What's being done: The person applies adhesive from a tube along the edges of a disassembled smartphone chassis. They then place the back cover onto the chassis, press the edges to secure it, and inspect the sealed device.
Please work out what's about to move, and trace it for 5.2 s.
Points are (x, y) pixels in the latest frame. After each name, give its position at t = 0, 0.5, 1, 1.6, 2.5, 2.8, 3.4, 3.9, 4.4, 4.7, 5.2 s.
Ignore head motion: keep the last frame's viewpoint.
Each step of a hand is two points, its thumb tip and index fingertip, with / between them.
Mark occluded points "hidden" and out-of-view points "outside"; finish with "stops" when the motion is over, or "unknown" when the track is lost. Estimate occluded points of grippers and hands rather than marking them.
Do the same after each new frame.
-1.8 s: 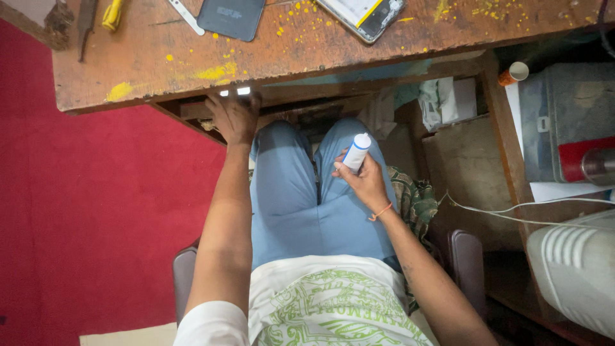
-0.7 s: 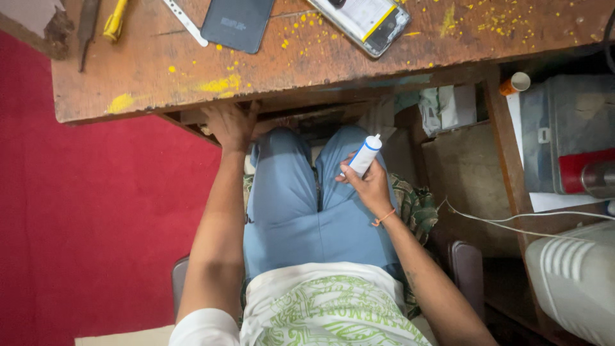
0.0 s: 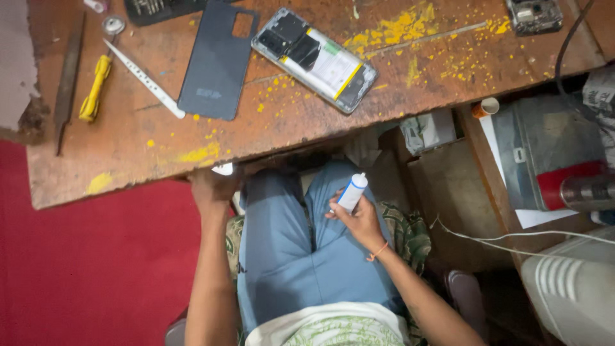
blue and white adhesive tube: (351, 195) (342, 199) (356, 196) (381, 191) (272, 86) (289, 104) (299, 41) (307, 54) (306, 63) stops
smartphone with lit screen: (223, 169) (395, 237) (454, 0) (429, 17) stops
opened phone chassis with exposed battery: (313, 61) (313, 61) (313, 61) (313, 61) (313, 61) (315, 75) (328, 98) (315, 83) (313, 81) stops
left hand: (239, 161)/(215, 158) (357, 239)/(361, 228) (464, 56)/outside (384, 169)/(417, 126) (292, 90)/(285, 76) (315, 103)/(309, 92) (323, 61)/(332, 36) (332, 62)/(324, 46) (328, 69)/(315, 57) stops
right hand: (336, 206)/(338, 195) (329, 210)/(333, 200) (328, 218)/(332, 209) (333, 238)/(340, 221) (336, 118)/(395, 45) (343, 114)/(395, 30) (375, 103)/(385, 19) (350, 83)/(392, 23) (351, 77)/(375, 29) stops

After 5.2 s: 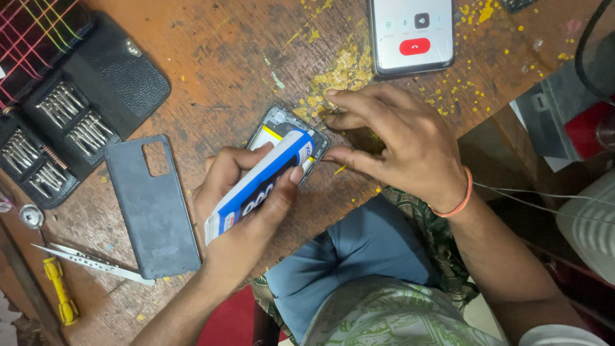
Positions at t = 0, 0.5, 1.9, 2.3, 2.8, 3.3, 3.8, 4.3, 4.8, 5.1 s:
blue and white adhesive tube: (261, 185) (256, 183) (270, 186) (271, 183) (271, 183) (265, 189) (268, 181) (261, 194) (264, 196) (253, 202)
opened phone chassis with exposed battery: (274, 150) (275, 147) (277, 148) (275, 146) (275, 149) (280, 146) (280, 144) (286, 150) (286, 152) (283, 155)
left hand: (296, 175)/(272, 160) (291, 170)/(267, 157) (302, 180)/(280, 162) (305, 182)/(284, 161) (306, 182)/(283, 162) (301, 182)/(282, 169) (307, 178)/(286, 161) (294, 186)/(274, 177) (300, 186)/(278, 176) (285, 194)/(272, 184)
right hand: (329, 159)/(330, 92) (329, 158)/(330, 92) (330, 156)/(331, 96) (331, 153)/(329, 94) (331, 154)/(330, 95) (340, 149)/(329, 89) stops

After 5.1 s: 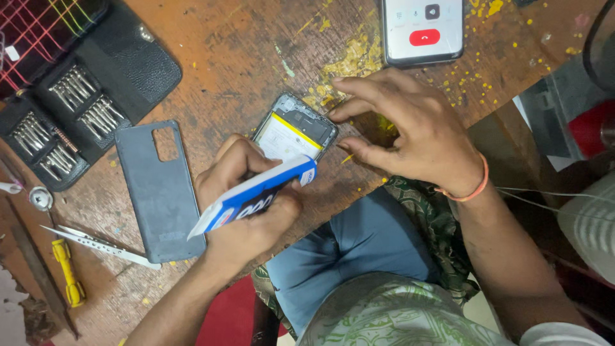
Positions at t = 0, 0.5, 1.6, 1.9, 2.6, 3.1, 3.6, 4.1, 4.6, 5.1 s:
blue and white adhesive tube: (255, 193) (253, 182) (267, 198) (270, 197) (259, 204) (272, 194) (254, 209) (243, 220) (246, 219) (245, 215)
left hand: (287, 186)/(274, 176) (292, 178)/(273, 175) (300, 195)/(283, 161) (305, 195)/(291, 166) (292, 196)/(283, 172) (306, 191)/(296, 164) (288, 202)/(279, 177) (275, 211)/(271, 193) (277, 205)/(271, 188) (281, 200)/(271, 180)
right hand: (344, 143)/(336, 82) (344, 140)/(335, 80) (340, 151)/(320, 77) (345, 149)/(319, 79) (345, 145)/(322, 78) (344, 148)/(321, 80) (344, 146)/(321, 77) (344, 142)/(327, 80) (343, 143)/(324, 81) (345, 145)/(320, 79)

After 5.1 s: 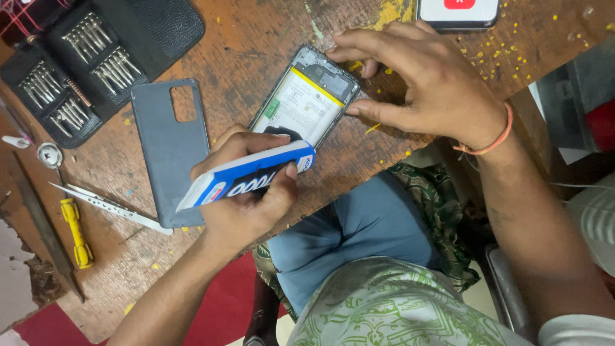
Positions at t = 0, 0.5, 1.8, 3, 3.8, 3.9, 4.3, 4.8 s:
blue and white adhesive tube: (250, 176) (253, 169) (238, 179) (235, 200) (237, 193) (240, 193) (228, 203) (222, 209)
opened phone chassis with exposed battery: (299, 109) (299, 108) (297, 109) (304, 125) stops
left hand: (288, 165)/(280, 143) (287, 162)/(279, 137) (275, 173)/(273, 159) (273, 196)/(269, 183) (276, 193)/(274, 173) (276, 192)/(273, 174) (266, 203)/(264, 187) (257, 216)/(250, 206)
right hand: (356, 117)/(340, 41) (355, 115)/(339, 37) (352, 113)/(337, 47) (346, 148)/(324, 54) (343, 146)/(319, 56) (345, 146)/(322, 58) (348, 139)/(333, 55) (350, 141)/(369, 81)

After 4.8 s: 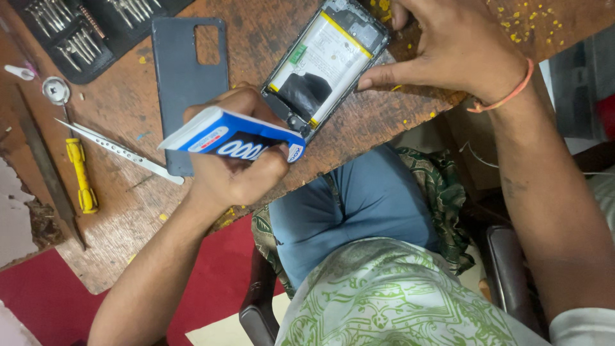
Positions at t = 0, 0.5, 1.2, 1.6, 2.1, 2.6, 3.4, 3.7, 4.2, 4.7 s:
blue and white adhesive tube: (235, 138) (234, 134) (178, 126) (207, 264) (264, 186) (182, 149) outside (251, 33) (253, 28) (264, 22)
opened phone chassis with exposed battery: (321, 68) (324, 66) (319, 68) (312, 83) (375, 80) (319, 106) (325, 73) (322, 75) (321, 74) (324, 69)
left hand: (272, 150)/(266, 139) (273, 152)/(270, 145) (244, 148)/(242, 128) (235, 243)/(191, 214) (291, 167)/(255, 139) (218, 116)/(169, 73) outside (295, 11)/(270, 4) (293, 7)/(274, 1) (301, 6)/outside
right hand: (369, 91)/(398, 25) (370, 89)/(405, 22) (372, 84)/(404, 8) (365, 93)/outside (369, 153)/(490, 60) (391, 171)/(450, 65) (376, 49)/outside (373, 54)/outside stops

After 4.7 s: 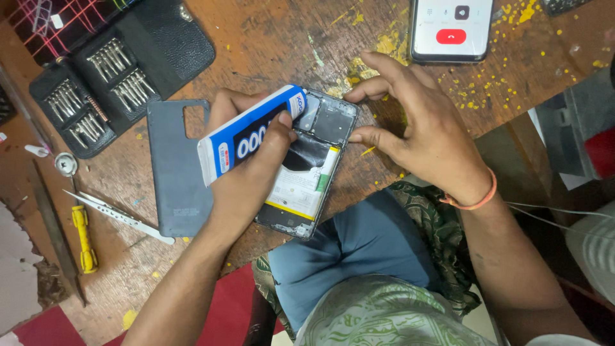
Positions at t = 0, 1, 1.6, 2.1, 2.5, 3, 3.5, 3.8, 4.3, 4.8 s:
blue and white adhesive tube: (253, 135) (268, 135) (269, 135) (272, 139) (259, 141) (51, 237) outside outside (190, 249) (241, 134)
smartphone with lit screen: (452, 26) (452, 26) (452, 26) (451, 26) (522, 68) (367, 268) (265, 201) hidden hidden hidden
left hand: (284, 119)/(268, 110) (304, 125)/(291, 115) (304, 127)/(290, 118) (305, 133)/(289, 126) (296, 135)/(283, 122) (92, 257)/(127, 197) outside outside (233, 240)/(218, 201) (276, 120)/(263, 109)
right hand: (350, 143)/(364, 54) (388, 111)/(451, 38) (403, 96)/(531, 23) (425, 62)/outside (467, 157)/(541, 68) (391, 325)/(375, 260) (256, 222)/(259, 197) (237, 211)/(240, 192) (304, 289)/(286, 263) (333, 143)/(350, 77)

